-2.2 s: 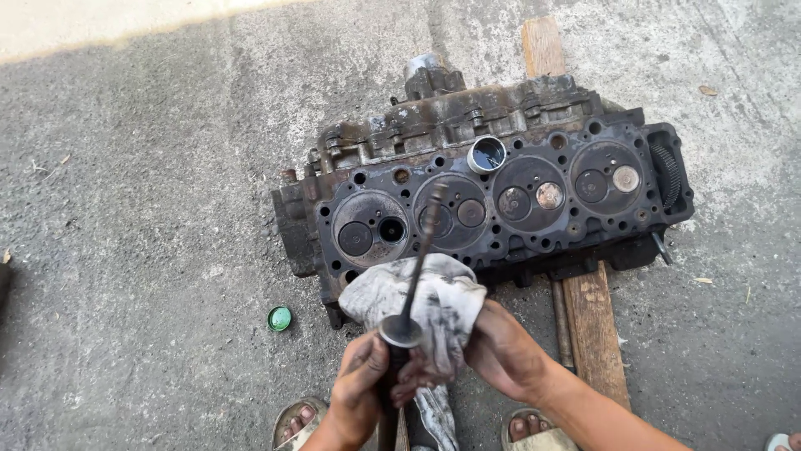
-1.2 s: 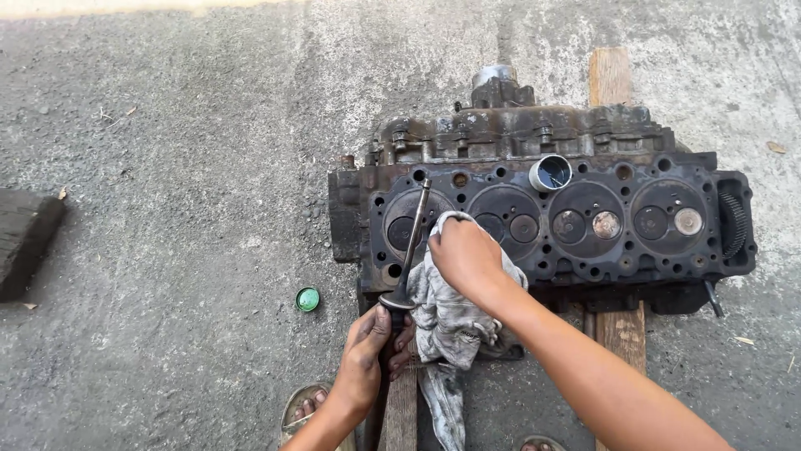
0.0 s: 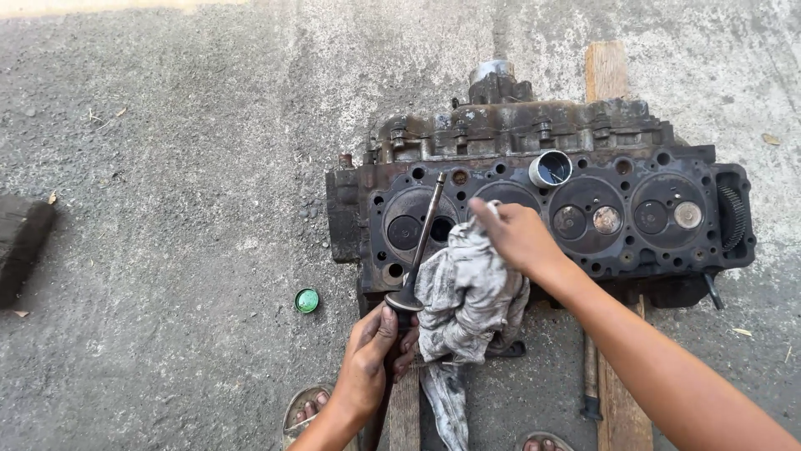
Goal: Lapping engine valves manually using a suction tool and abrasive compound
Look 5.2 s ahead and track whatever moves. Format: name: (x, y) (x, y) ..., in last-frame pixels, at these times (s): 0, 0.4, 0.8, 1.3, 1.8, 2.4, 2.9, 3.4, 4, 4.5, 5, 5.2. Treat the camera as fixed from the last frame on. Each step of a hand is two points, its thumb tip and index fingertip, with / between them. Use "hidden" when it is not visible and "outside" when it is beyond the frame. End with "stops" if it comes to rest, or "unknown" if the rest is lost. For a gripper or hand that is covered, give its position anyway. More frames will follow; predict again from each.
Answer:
stained white rag: (469, 291) (457, 300) (458, 305) (458, 309) (458, 310) (455, 303) (458, 307) (485, 302) (459, 303) (478, 299) (461, 309) (465, 315)
metal engine valve: (418, 253) (412, 251) (402, 248) (402, 248) (406, 248) (405, 247) (408, 246) stops
right hand: (465, 212)/(481, 242) (450, 232)/(455, 222) (451, 235)/(452, 232) (452, 234)/(455, 242) (449, 239)/(451, 234) (447, 233)/(460, 230) (447, 242)/(452, 239) (483, 237)/(493, 244) (451, 231)/(461, 230) (500, 233)/(505, 218) (464, 255)/(462, 243) (460, 258)/(460, 252)

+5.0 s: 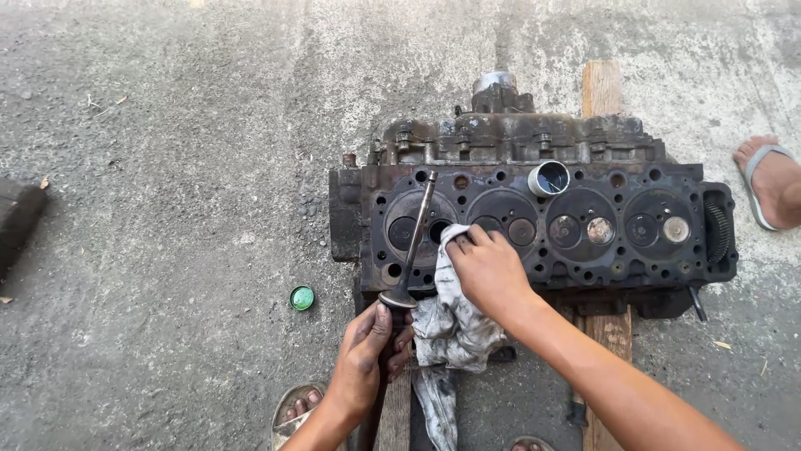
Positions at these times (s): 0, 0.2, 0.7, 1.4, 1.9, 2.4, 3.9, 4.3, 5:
stained white rag: (457, 316) (460, 321) (451, 312) (456, 317) (464, 324) (455, 321) (480, 355) stops
metal engine valve: (412, 249) (414, 250) (411, 253) (413, 250) (408, 247) (408, 248) (427, 258) (480, 320) (498, 290)
suction lapping tool with dark handle: (383, 373) (385, 375) (382, 377) (383, 377) (380, 374) (379, 374) (386, 372) (408, 365) (401, 382)
left hand: (385, 305)/(412, 320) (387, 305)/(413, 321) (383, 307)/(410, 323) (383, 307)/(410, 322) (382, 306)/(408, 321) (380, 305)/(407, 319) (397, 313)/(418, 325) (441, 338)/(443, 362) (488, 392)/(459, 395)
right hand: (461, 262)/(459, 251) (457, 266)/(457, 259) (444, 261)/(444, 238) (455, 255)/(449, 240) (474, 266)/(463, 247) (449, 256)/(443, 250) (486, 313)/(476, 278) (491, 324)/(475, 307) (514, 295)/(493, 291)

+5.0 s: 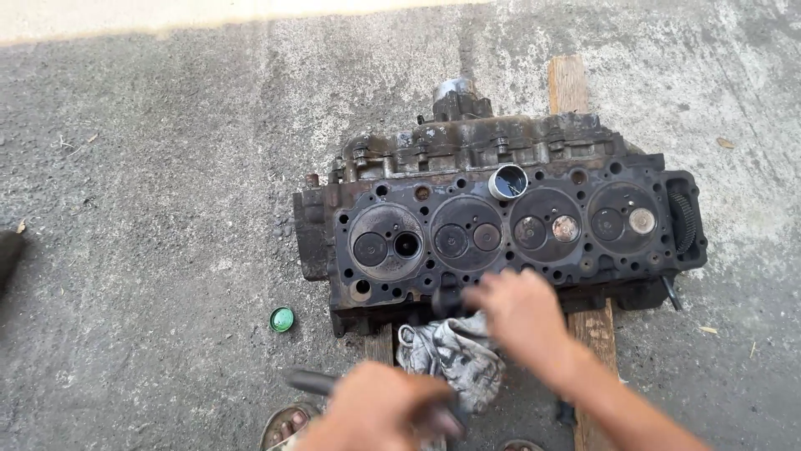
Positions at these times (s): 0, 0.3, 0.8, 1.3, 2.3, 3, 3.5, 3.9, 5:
stained white rag: (456, 356) (456, 356) (456, 356) (456, 356) (456, 356) (456, 356) (445, 360) (411, 298) (469, 382)
metal engine valve: (466, 296) (447, 259) (407, 216) (410, 221) (400, 245) stops
suction lapping tool with dark handle: (369, 397) (375, 398) (340, 421) (335, 421) (339, 419) (348, 418) (341, 415) (346, 415) (509, 258)
left hand: (453, 401)/(430, 405) (452, 409)/(437, 399) (425, 415)/(404, 411) (422, 415)/(407, 407) (430, 412)/(407, 410) (436, 415)/(413, 410) (429, 413)/(410, 400) (433, 417)/(414, 403) (461, 356)/(479, 357)
right hand: (484, 300)/(465, 296) (470, 273)/(459, 259) (412, 230)/(404, 216) (411, 234)/(404, 227) (424, 260)/(424, 221) (405, 286)/(397, 253) (458, 395)/(455, 339) (428, 238)/(433, 210) (491, 244)/(499, 280)

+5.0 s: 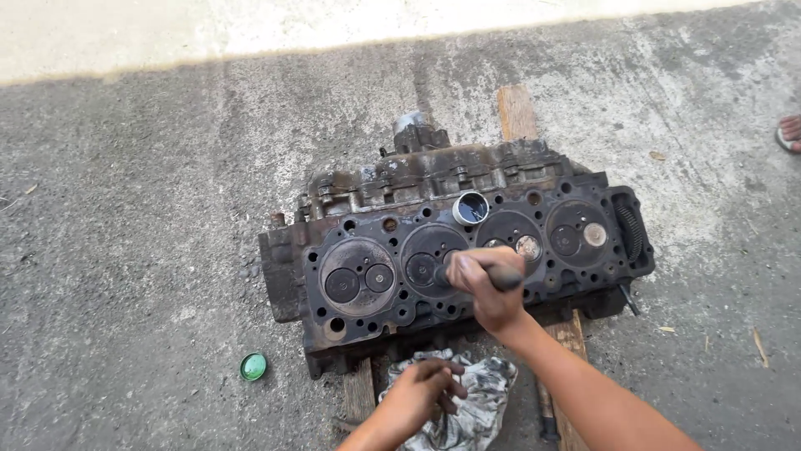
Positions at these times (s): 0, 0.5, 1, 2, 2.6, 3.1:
suction lapping tool with dark handle: (482, 274) (459, 265) (451, 270) (450, 262) (479, 246) (538, 214)
left hand: (443, 372)/(461, 371) (416, 350)/(425, 348) (417, 369)/(423, 366) (411, 373)/(420, 366) (421, 366)/(431, 361) (432, 336)/(441, 331)
right hand: (465, 262)/(475, 296) (442, 250)/(454, 283) (442, 258)/(448, 284) (433, 257)/(451, 273) (468, 223)/(480, 258) (534, 174)/(558, 220)

